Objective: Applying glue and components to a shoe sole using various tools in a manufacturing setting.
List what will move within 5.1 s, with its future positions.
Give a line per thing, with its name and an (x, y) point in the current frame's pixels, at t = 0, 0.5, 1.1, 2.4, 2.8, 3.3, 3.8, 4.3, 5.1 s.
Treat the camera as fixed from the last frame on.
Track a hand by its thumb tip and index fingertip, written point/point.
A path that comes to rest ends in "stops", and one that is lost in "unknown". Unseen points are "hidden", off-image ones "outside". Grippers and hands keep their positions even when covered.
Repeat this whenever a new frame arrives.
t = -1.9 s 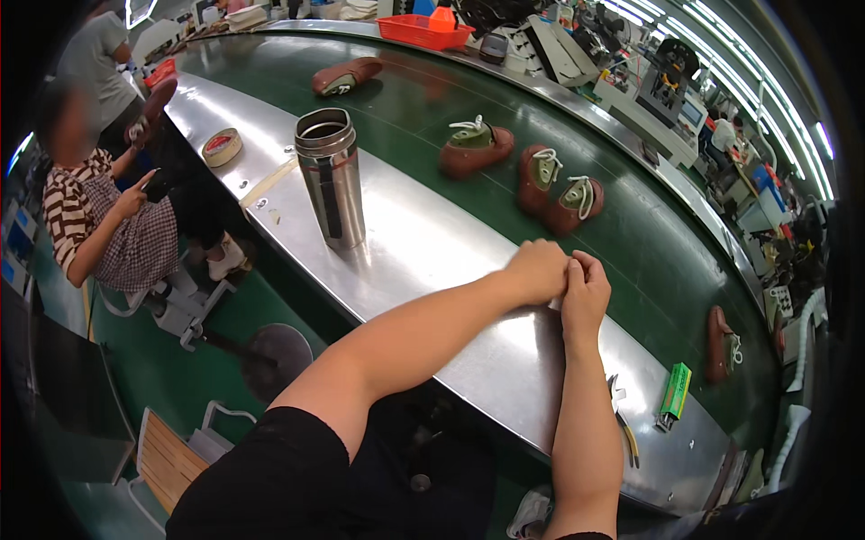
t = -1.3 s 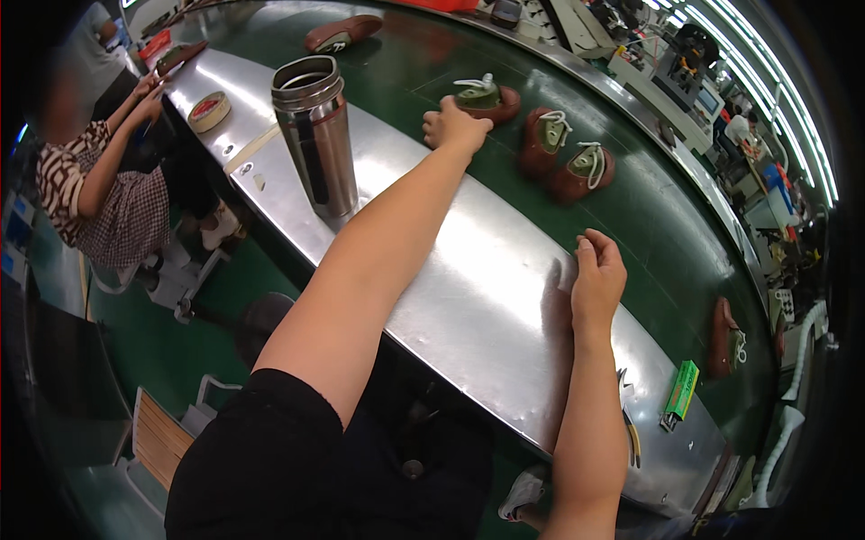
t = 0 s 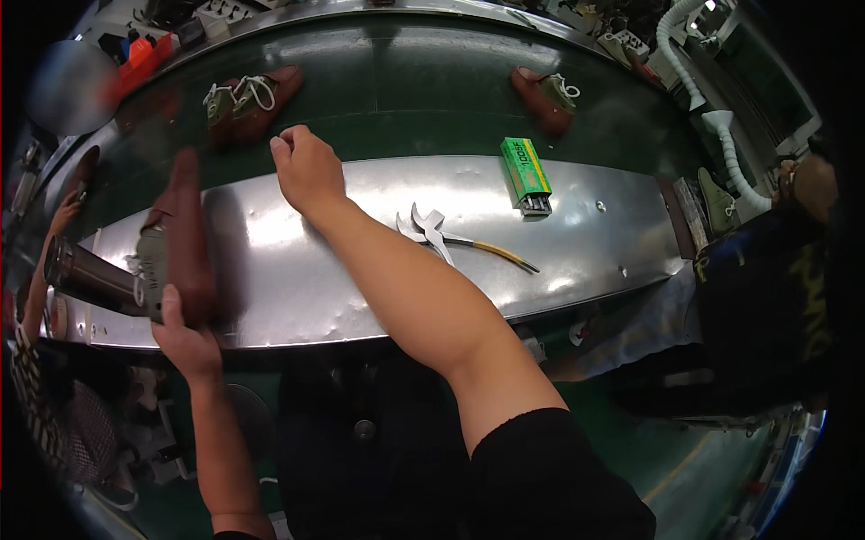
brown and green laced shoe: (177, 243) (207, 241) (203, 246) (208, 239) (217, 266) stops
brown and green laced shoe: (543, 100) (543, 100) (527, 91) (455, 152) (394, 455) (378, 468) (383, 502) outside (392, 527)
left hand: (167, 286)/(165, 267) (202, 273)/(185, 257) (193, 280)/(175, 262) (227, 271)/(181, 252) (376, 478)/(351, 424) (381, 488)/(370, 449) (401, 536)/(348, 486) outside (414, 539)/(372, 504)
right hand: (276, 143)/(286, 141) (448, 50)/(469, 23) (535, 102)/(545, 102) (554, 151)/(508, 152) (411, 479)/(416, 460) (389, 480)/(373, 447) (414, 515)/(386, 492) outside/(367, 518) (391, 525)/(360, 480)

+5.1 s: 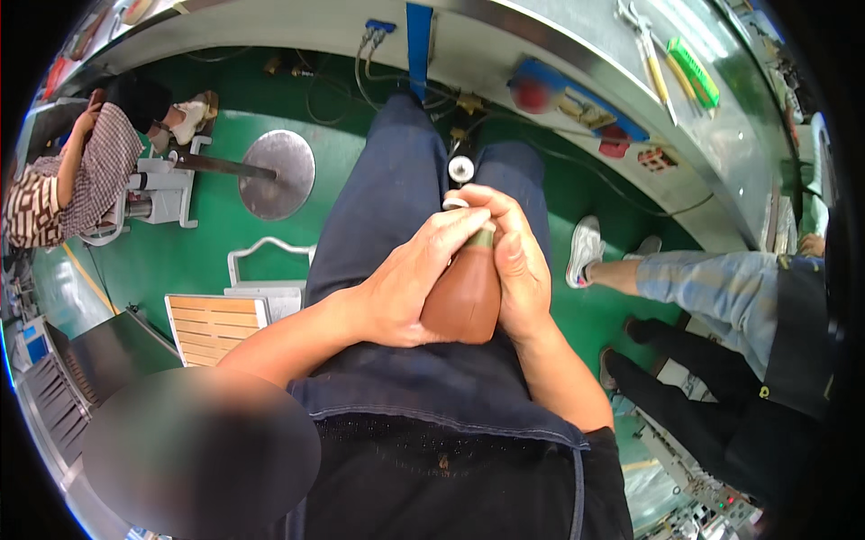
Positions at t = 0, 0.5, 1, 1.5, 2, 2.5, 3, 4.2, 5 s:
brown and green laced shoe: (464, 288) (540, 197) (467, 227) (461, 227) (458, 227) (463, 229) (463, 230) (450, 214) (446, 220)
yellow-handled lasting pliers: (653, 54) (653, 54) (653, 54) (653, 54) (641, 38) (556, 117) (514, 132) (524, 182) (477, 214)
left hand: (472, 324)/(487, 217) (508, 268)/(489, 191) (463, 270)/(464, 238) (460, 205)/(438, 152) (482, 162)/(491, 135) (491, 159)/(495, 137) (494, 159)/(500, 140) (433, 203)/(424, 185) (433, 211)/(429, 189)
right hand: (511, 251)/(468, 194) (544, 213)/(537, 184) (474, 188)/(465, 185) (522, 188)/(526, 167) (637, 73)/(662, 55) (576, 151)/(555, 126) (523, 180)/(525, 127) (489, 208)/(504, 184) (495, 232)/(470, 223)

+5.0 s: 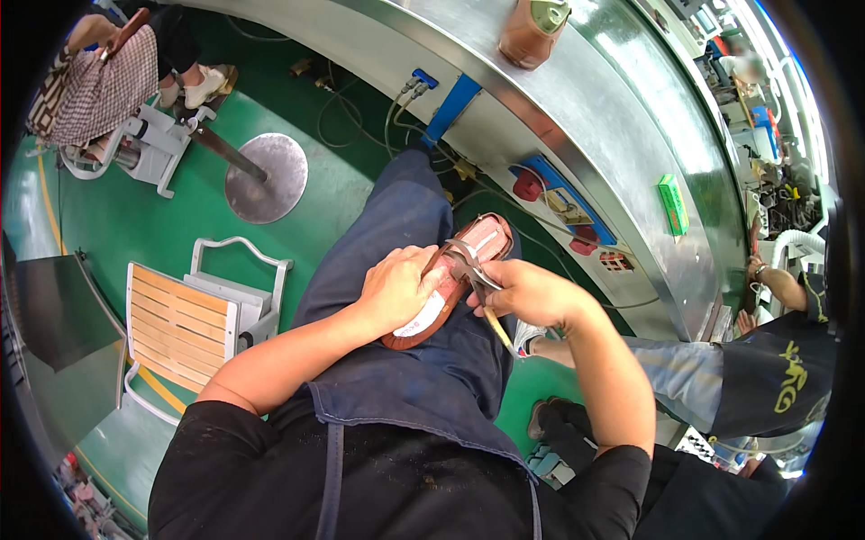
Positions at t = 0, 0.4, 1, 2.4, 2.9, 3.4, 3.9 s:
yellow-handled lasting pliers: (478, 283) (472, 276) (464, 286) (530, 206) (493, 229) (492, 228) (470, 258)
left hand: (439, 271)/(436, 250) (438, 270)/(439, 244) (472, 235)/(480, 225) (467, 241)/(466, 219) (469, 242)/(469, 220) (463, 257)/(470, 227) (456, 285)/(456, 251)
right hand: (491, 302)/(470, 289) (475, 299)/(487, 300) (468, 315)/(482, 310) (527, 245)/(529, 213) (507, 253)/(511, 218) (502, 260)/(505, 224) (481, 285)/(483, 253)

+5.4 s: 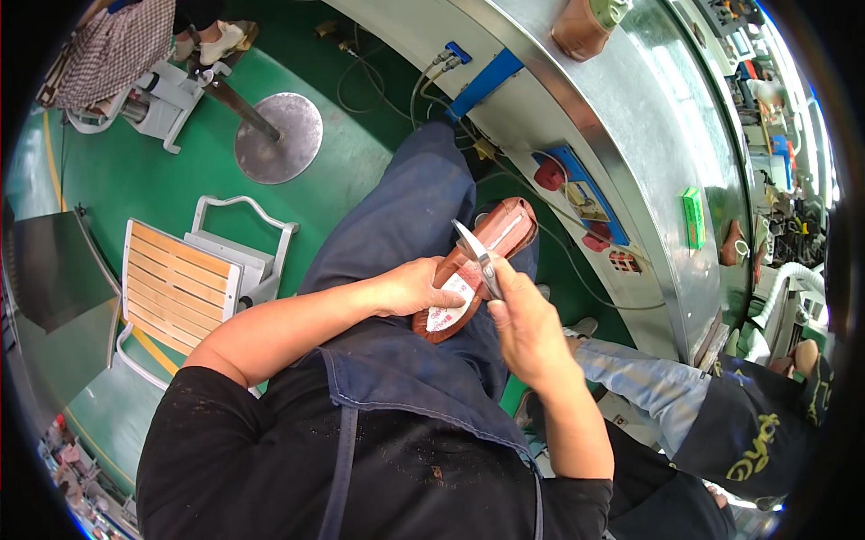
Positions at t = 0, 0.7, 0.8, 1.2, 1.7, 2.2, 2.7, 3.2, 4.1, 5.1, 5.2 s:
brown and green laced shoe: (473, 270) (474, 267) (473, 270) (503, 256) (535, 245) (536, 245) (532, 236) (536, 242) (540, 245) (531, 243) (532, 243)
yellow-handled lasting pliers: (481, 261) (468, 277) (487, 278) (559, 296) (566, 275) (558, 279) (527, 260) (518, 260) (550, 273) (576, 237) (573, 242)
left hand: (464, 304)/(466, 279) (466, 301)/(468, 281) (471, 284)/(472, 280) (513, 263)/(509, 284) (540, 244)/(545, 220) (538, 235)/(536, 222) (498, 212)/(497, 206) (493, 255)/(514, 210) (488, 257)/(530, 228) (486, 255)/(518, 228) (485, 255)/(517, 227)
right hand: (489, 302)/(491, 258) (479, 310)/(483, 277) (491, 307)/(499, 276) (543, 307)/(545, 296) (555, 282)/(556, 274) (553, 290)/(544, 277) (525, 287)/(511, 259) (511, 277)/(507, 266) (544, 291)/(545, 291) (559, 282)/(572, 230) (554, 280)/(569, 226)

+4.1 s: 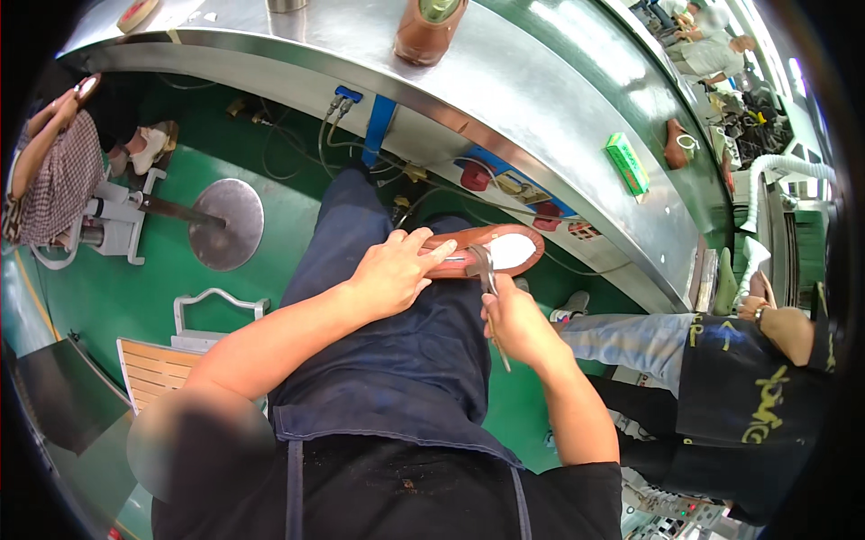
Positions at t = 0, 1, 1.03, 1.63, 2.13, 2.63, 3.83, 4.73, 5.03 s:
brown and green laced shoe: (430, 27) (430, 27) (430, 27) (430, 27) (430, 27) (430, 27) (430, 27) (415, 13) (334, 124)
brown and green laced shoe: (473, 252) (465, 253) (466, 253) (471, 255) (471, 254) (474, 255) (477, 69) (482, 76) (482, 76)
yellow-handled lasting pliers: (487, 278) (499, 234) (497, 240) (436, 231) (437, 233) (556, 197) (596, 145) (597, 149) (605, 165)
left hand: (422, 283)/(451, 242) (421, 282)/(441, 246) (420, 282)/(440, 245) (413, 282)/(428, 238) (418, 282)/(392, 204) (425, 264)/(440, 229) (515, 143)/(473, 63) (388, 4)/(395, 9) (268, 128)/(292, 135)
right hand: (486, 298)/(489, 296) (499, 283)/(491, 229) (493, 283)/(487, 227) (459, 289)/(447, 231) (448, 271)/(447, 214) (548, 224)/(567, 188) (597, 165)/(607, 152) (603, 169)/(611, 156) (595, 168)/(628, 146)

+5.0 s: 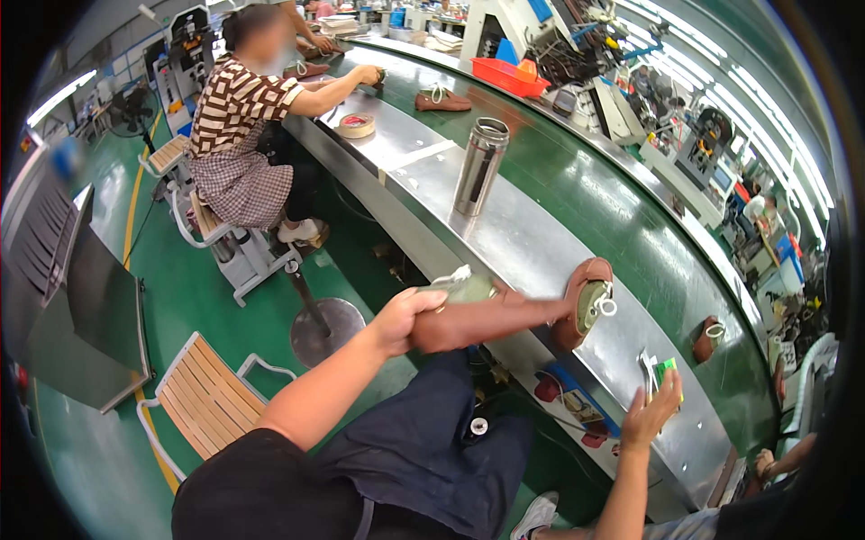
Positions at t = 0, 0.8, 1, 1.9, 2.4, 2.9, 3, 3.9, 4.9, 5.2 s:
brown and green laced shoe: (480, 313) (470, 446) (481, 461) (442, 521) (436, 522) (452, 505) (465, 482) (448, 439) stops
yellow-handled lasting pliers: (649, 377) (649, 377) (649, 377) (649, 377) (649, 377) (649, 377) (649, 377) (649, 377) (483, 433) (483, 428)
left hand: (440, 295)/(451, 307) (480, 440)/(488, 408) (481, 468)/(495, 432) outside/(479, 487) outside/(476, 494) (444, 537)/(491, 470) (458, 512)/(492, 438) (464, 413)/(472, 382) (462, 427)/(479, 388) (462, 428)/(479, 389)
right hand: (641, 388)/(669, 369) (440, 478)/(475, 442) (463, 480)/(506, 451) outside/(489, 460) (426, 517)/(461, 474) (469, 487)/(477, 456) (510, 474)/(495, 440) (622, 383)/(649, 364) (482, 449)/(474, 431) (479, 434)/(476, 431)

